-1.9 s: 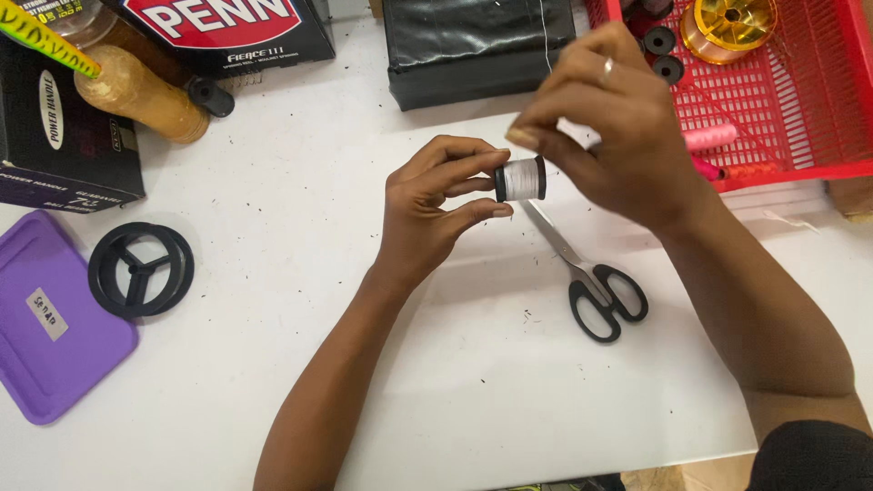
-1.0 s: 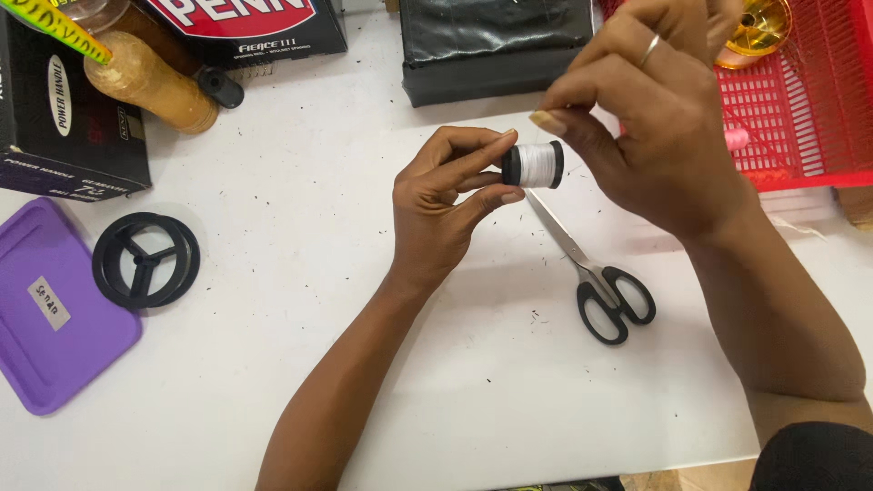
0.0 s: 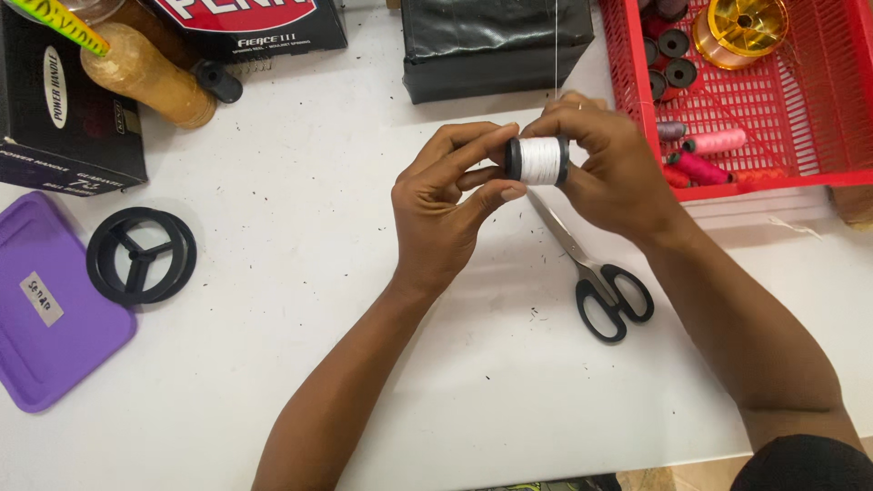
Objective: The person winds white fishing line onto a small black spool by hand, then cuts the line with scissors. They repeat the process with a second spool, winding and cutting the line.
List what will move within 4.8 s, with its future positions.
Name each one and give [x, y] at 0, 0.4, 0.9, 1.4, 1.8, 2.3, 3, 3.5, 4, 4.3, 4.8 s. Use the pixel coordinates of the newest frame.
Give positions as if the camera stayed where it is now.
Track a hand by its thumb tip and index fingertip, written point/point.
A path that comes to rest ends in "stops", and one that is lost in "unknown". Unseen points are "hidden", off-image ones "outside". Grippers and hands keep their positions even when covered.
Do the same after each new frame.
small black spool wound with white line: [539, 161] [543, 157] [567, 178] [569, 175] [568, 176] [549, 165] [526, 143] [559, 173] [561, 170] [545, 155] [564, 176]
strand of white fishing line: [557, 55] [580, 68] [577, 36] [587, 40] [579, 42] [589, 41] [528, 56] [565, 41] [582, 32] [552, 49] [551, 41]
left hand: [522, 184]/[508, 128] [527, 181]/[514, 134] [536, 188]/[545, 163] [540, 192]/[549, 173] [539, 188]/[548, 176] [537, 188]/[527, 133] [508, 172]/[495, 125] [533, 198]/[530, 147] [535, 189]/[534, 144] [520, 178]/[516, 126] [534, 192]/[537, 143]
right hand: [526, 161]/[523, 145] [539, 202]/[553, 207] [551, 124]/[563, 129] [568, 125]/[578, 134] [551, 126]/[559, 136] [550, 127]/[556, 128] [516, 201]/[504, 183] [531, 120]/[543, 126] [543, 112]/[553, 122] [529, 206]/[531, 188] [539, 129]/[540, 132]

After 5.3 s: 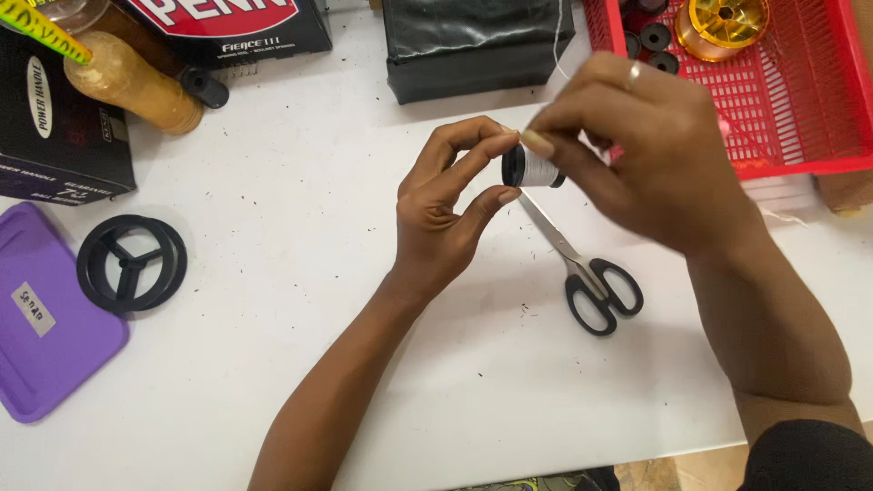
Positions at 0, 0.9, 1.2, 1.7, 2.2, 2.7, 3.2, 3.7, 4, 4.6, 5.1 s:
small black spool wound with white line: [535, 166] [527, 170] [531, 170] [537, 177] [537, 175] [515, 176] [519, 180] [542, 192] [504, 159] [527, 187] [529, 188]
strand of white fishing line: [557, 44] [579, 57] [542, 41] [547, 36] [555, 39] [521, 60] [585, 58] [539, 47] [509, 60] [551, 44] [533, 143]
left hand: [513, 183]/[511, 136] [521, 188]/[507, 139] [516, 187]/[502, 134] [522, 196]/[508, 144] [527, 194]/[508, 150] [501, 203]/[479, 163] [517, 201]/[502, 155] [529, 213]/[511, 169] [487, 185]/[468, 139] [508, 205]/[504, 166] [509, 201]/[508, 164]
right hand: [523, 127]/[542, 130] [534, 174]/[551, 170] [513, 131]/[521, 131] [516, 124]/[526, 140] [509, 122]/[510, 128] [497, 174]/[488, 179] [525, 167]/[538, 168] [516, 155]/[525, 156] [503, 180]/[496, 175] [511, 130]/[520, 138] [532, 109]/[539, 115]

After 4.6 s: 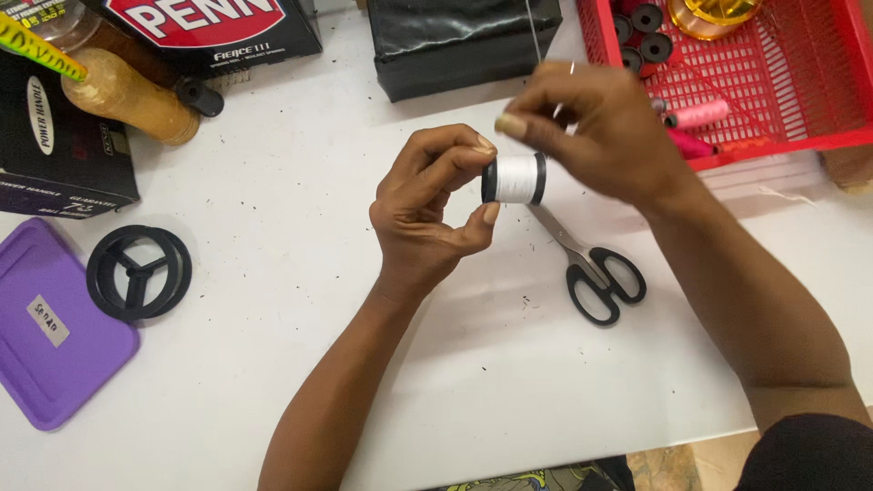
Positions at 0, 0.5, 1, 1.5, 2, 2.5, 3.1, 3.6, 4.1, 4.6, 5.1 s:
small black spool wound with white line: [514, 179] [517, 180] [504, 160] [507, 161] [494, 151] [505, 148] [496, 133] [488, 130] [507, 149] [487, 172] [499, 162]
strand of white fishing line: [533, 33] [521, 134] [543, 32] [526, 43] [530, 61] [515, 26] [542, 40] [503, 25] [512, 25] outside [551, 16]
left hand: [497, 198]/[490, 159] [497, 195]/[494, 157] [487, 179]/[483, 134] [488, 171]/[487, 137] [478, 150]/[473, 134] [498, 169]/[482, 115] [489, 154]/[479, 113] [470, 141]/[472, 110] [490, 157]/[498, 131] [474, 174]/[477, 145] [495, 182]/[487, 142]
right hand: [498, 123]/[508, 130] [517, 100]/[525, 106] [513, 104]/[526, 109] [515, 117]/[533, 122] [502, 165]/[513, 168] [518, 107]/[520, 109] [531, 191]/[551, 195] [509, 179]/[515, 177] [518, 158]/[517, 159] [509, 136]/[504, 146] [526, 152]/[539, 152]

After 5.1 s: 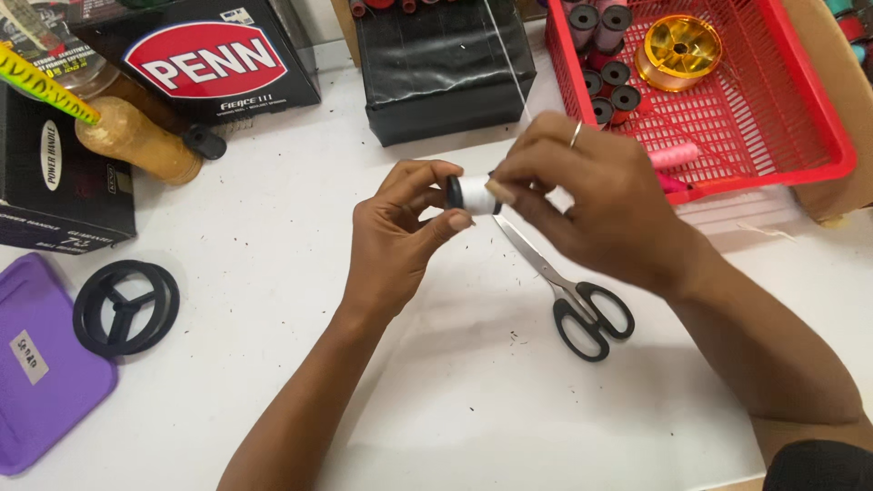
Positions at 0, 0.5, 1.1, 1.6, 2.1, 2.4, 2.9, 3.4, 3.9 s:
small black spool wound with white line: [473, 194] [463, 179] [491, 202] [497, 209] [489, 203] [477, 187] [493, 206] [494, 202] [475, 185]
strand of white fishing line: [507, 60] [471, 73] [485, 84] [499, 59] [500, 69] [473, 87] [490, 73] [504, 78] [474, 86]
left hand: [470, 213]/[462, 176] [459, 201]/[445, 162] [483, 231]/[472, 182] [485, 229]/[482, 184] [483, 227]/[474, 180] [466, 208]/[462, 166] [484, 228]/[479, 183] [486, 222]/[476, 175] [468, 210]/[450, 165]
right hand: [494, 181]/[505, 181] [475, 224]/[483, 223] [515, 187]/[484, 185] [483, 130]/[493, 138] [494, 148]/[505, 153] [489, 225]/[494, 214] [490, 164]/[491, 168] [490, 169]/[497, 166] [491, 245]/[486, 240]

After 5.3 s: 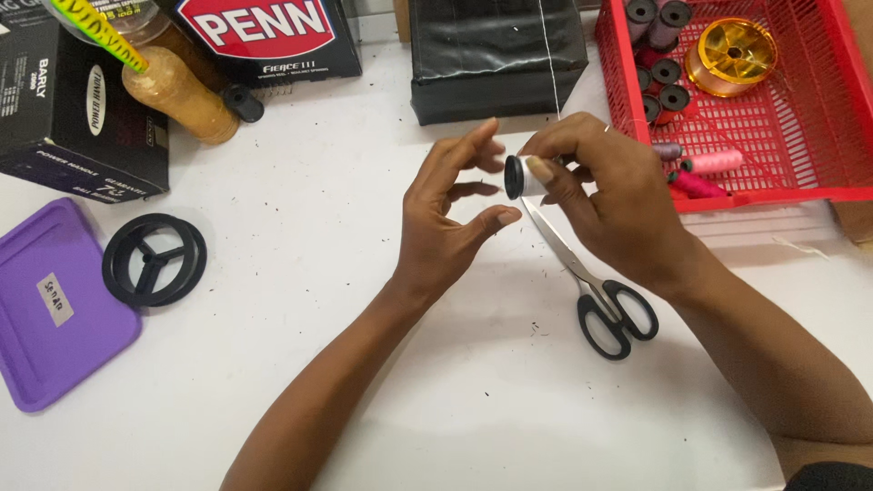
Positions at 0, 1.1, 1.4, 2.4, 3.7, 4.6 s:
small black spool wound with white line: [529, 176] [535, 193] [510, 166] [529, 184] [552, 212] [547, 201]
strand of white fishing line: [550, 60] [561, 53] [521, 62] [553, 63] [568, 60] [592, 55]
left hand: [518, 211]/[489, 124] [517, 205]/[523, 174] [496, 184]/[494, 152] [523, 202]/[510, 155] [543, 232]/[539, 184] [537, 224]/[534, 177]
right hand: [537, 163]/[534, 162] [530, 152]/[539, 152] [512, 206]/[507, 201] [544, 166]/[558, 162] [541, 168]/[546, 171] [542, 154]/[550, 157]

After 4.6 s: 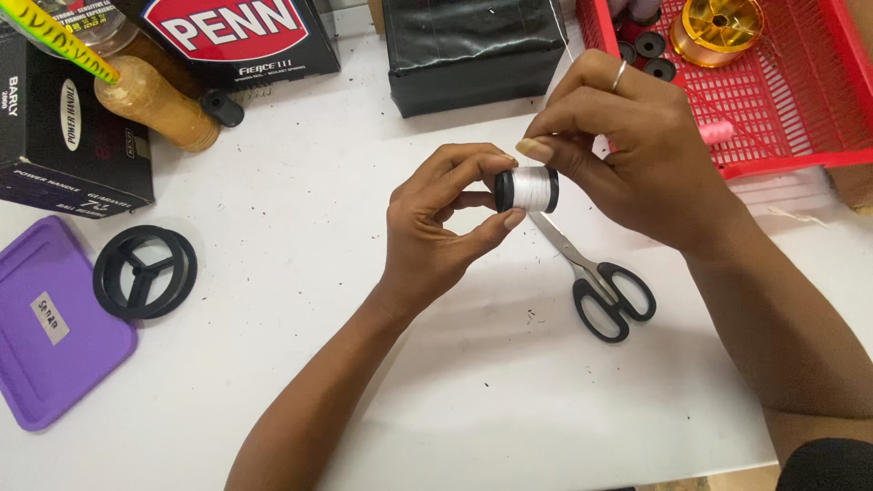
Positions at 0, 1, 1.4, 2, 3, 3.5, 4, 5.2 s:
small black spool wound with white line: [528, 188] [525, 194] [486, 153] [486, 152] [510, 172] [512, 165] [519, 179] [501, 156]
strand of white fishing line: [562, 33] [530, 56] [511, 68] [515, 62] [557, 63] [499, 61] [537, 46] [500, 51]
left hand: [519, 212]/[512, 165] [518, 212]/[508, 171] [483, 174]/[471, 136] [483, 175]/[467, 135] [508, 186]/[492, 160] [489, 170]/[487, 148] [499, 187]/[497, 161] [497, 180]/[480, 140]
right hand: [519, 140]/[528, 142] [515, 156]/[515, 161] [501, 222]/[509, 222] [503, 216]/[503, 216] [515, 180]/[529, 171] [500, 195]/[490, 176] [524, 142]/[531, 145] [505, 177]/[484, 166]

